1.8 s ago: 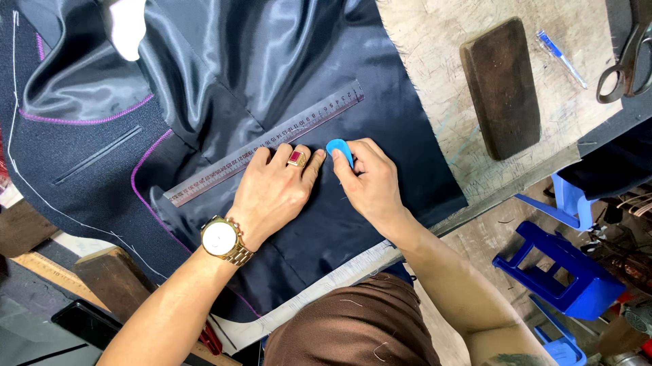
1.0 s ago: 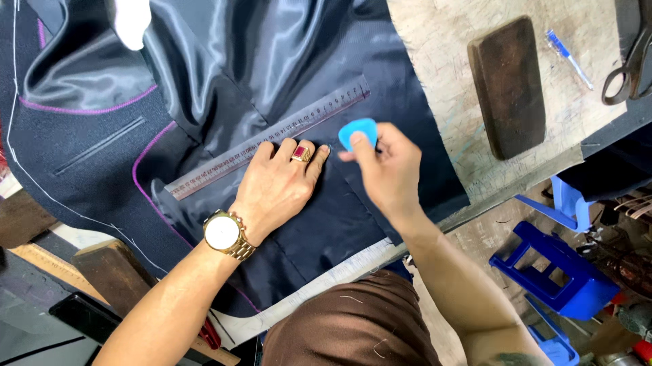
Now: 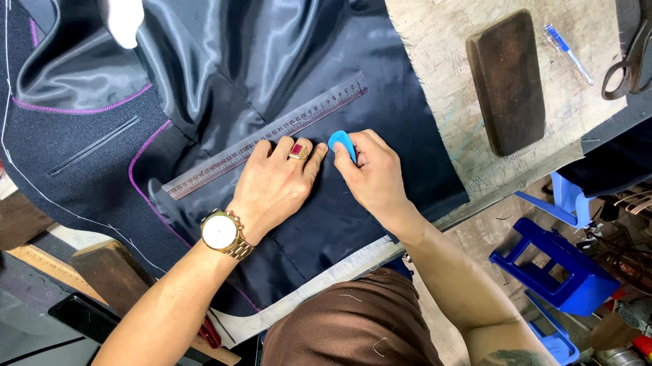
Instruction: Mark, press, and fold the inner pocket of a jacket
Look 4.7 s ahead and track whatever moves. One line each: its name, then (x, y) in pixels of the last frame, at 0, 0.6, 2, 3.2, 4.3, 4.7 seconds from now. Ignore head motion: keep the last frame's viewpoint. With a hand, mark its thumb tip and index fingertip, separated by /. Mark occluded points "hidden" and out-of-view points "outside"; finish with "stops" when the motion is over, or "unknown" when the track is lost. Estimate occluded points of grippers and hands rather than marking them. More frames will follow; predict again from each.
blue triangular tailor's chalk: (342, 144) (340, 145) (495, 161) (584, 129) stops
large black tailor's shears: (631, 63) (631, 63) (631, 63) outside (325, 240) (325, 239)
left hand: (309, 164)/(319, 148) (309, 164)/(318, 148) (315, 171)/(330, 155) (305, 194)/(321, 185) (316, 150)/(324, 144) (316, 149)/(324, 144)
right hand: (341, 143)/(342, 151) (338, 142)/(338, 151) (498, 165)/(497, 159) outside/(621, 143) (306, 282)/(306, 263) (306, 278)/(304, 272)

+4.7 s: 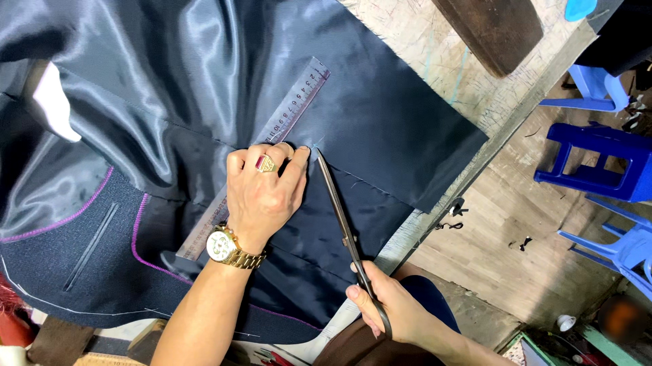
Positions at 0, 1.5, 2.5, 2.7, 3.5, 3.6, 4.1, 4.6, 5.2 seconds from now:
large black tailor's shears: (349, 240) (377, 258) outside outside stops
clear plastic ruler: (261, 146) (261, 146) (240, 264) (236, 282) stops
navy jacket with satin lining: (224, 137) (224, 137) (224, 137) (224, 137) (231, 177) (231, 189) (229, 180) stops
left hand: (299, 156)/(305, 148) (303, 163)/(309, 158) (242, 289)/(239, 280) (251, 287)/(244, 278) (308, 183)/(304, 172) (307, 184)/(304, 172) (308, 178)/(304, 165) (306, 174)/(303, 158) (302, 159)/(301, 143)
right hand: (346, 287)/(343, 279) (387, 300)/(381, 298) outside (574, 8)/outside (367, 101)/(371, 102) (324, 105)/(335, 108) (337, 169)/(324, 155) (338, 169)/(331, 153) (340, 164)/(334, 151)

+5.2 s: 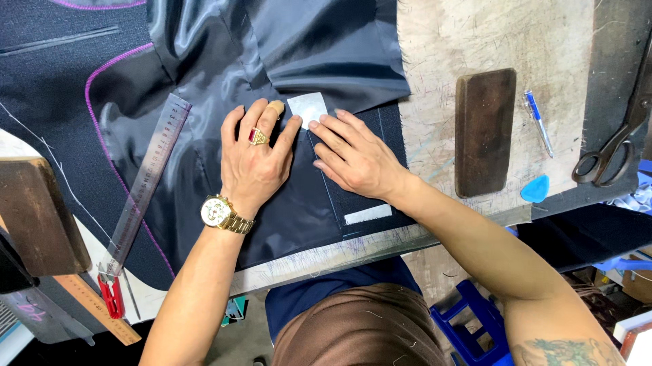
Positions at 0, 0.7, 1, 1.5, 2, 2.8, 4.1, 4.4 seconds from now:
blue triangular tailor's chalk: (535, 189) (545, 190) (535, 203) (321, 134) (314, 131) (454, 147) (464, 172) (464, 172)
navy jacket with satin lining: (214, 100) (214, 100) (214, 100) (214, 100) (214, 100) (209, 104) (231, 105) (222, 97)
dark wooden weight block: (485, 132) (485, 132) (485, 132) (485, 132) (485, 132) (505, 133) (518, 130) (518, 130)
left hand: (289, 130)/(298, 118) (294, 134)/(310, 127) (289, 134)/(303, 129) (285, 132)/(300, 124) (286, 133)/(298, 124) (255, 82)/(261, 75) (330, 115)/(323, 69) (219, 161)/(176, 131)
right hand: (312, 159)/(315, 145) (532, 189)/(562, 179) (532, 195)/(544, 192) (329, 137)/(323, 132) (321, 132)/(315, 129) (456, 149)/(460, 135) (359, 232)/(344, 213) (295, 253)/(277, 238)

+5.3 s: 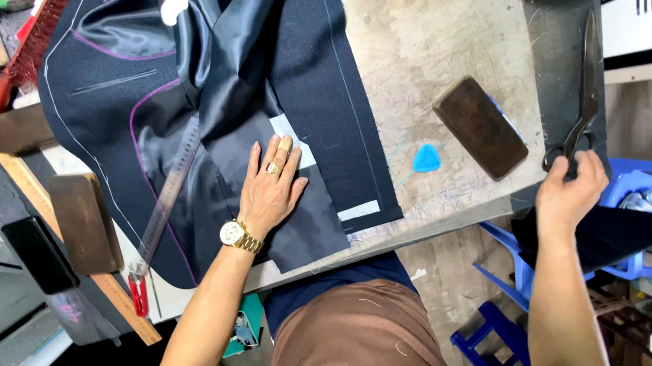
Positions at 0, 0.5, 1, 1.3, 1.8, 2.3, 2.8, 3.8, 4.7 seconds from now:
blue triangular tailor's chalk: (426, 159) (423, 157) (352, 136) (304, 128) (296, 129) (316, 206) (315, 238) (317, 251) (320, 241)
left hand: (305, 176)/(298, 149) (309, 173)/(306, 147) (307, 171)/(309, 146) (307, 171)/(309, 146) (307, 170)/(309, 145) (309, 171)/(311, 146) (313, 173)/(315, 148) (317, 179)/(315, 153) (314, 178)/(316, 154)
right hand: (562, 160)/(575, 152) (419, 168)/(441, 146) (359, 147)/(357, 140) (311, 140)/(308, 132) (304, 138)/(303, 132) (320, 213)/(318, 208) (317, 243)/(319, 237) (315, 253)/(319, 254) (317, 243)/(321, 243)

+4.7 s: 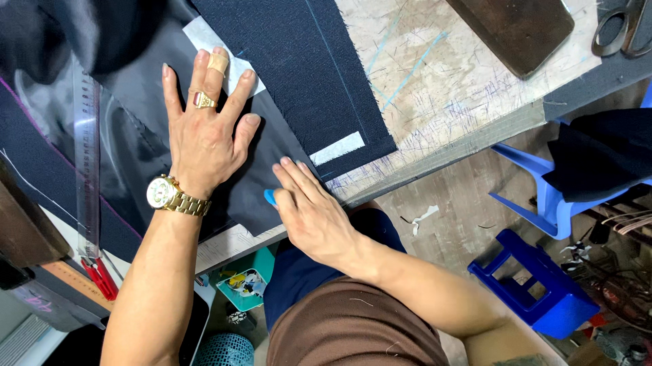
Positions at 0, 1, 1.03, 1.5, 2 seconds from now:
blue triangular tailor's chalk: (271, 197) (288, 217) (288, 217) (290, 218) (328, 180)
left hand: (258, 112)/(253, 75) (261, 113)/(251, 75) (261, 113)/(251, 75) (287, 176)/(302, 170) (308, 188)/(301, 171)
right hand: (273, 199)/(281, 198) (293, 218)/(295, 217) (294, 218)/(294, 216) (292, 223)/(296, 214) (335, 188)/(325, 177)

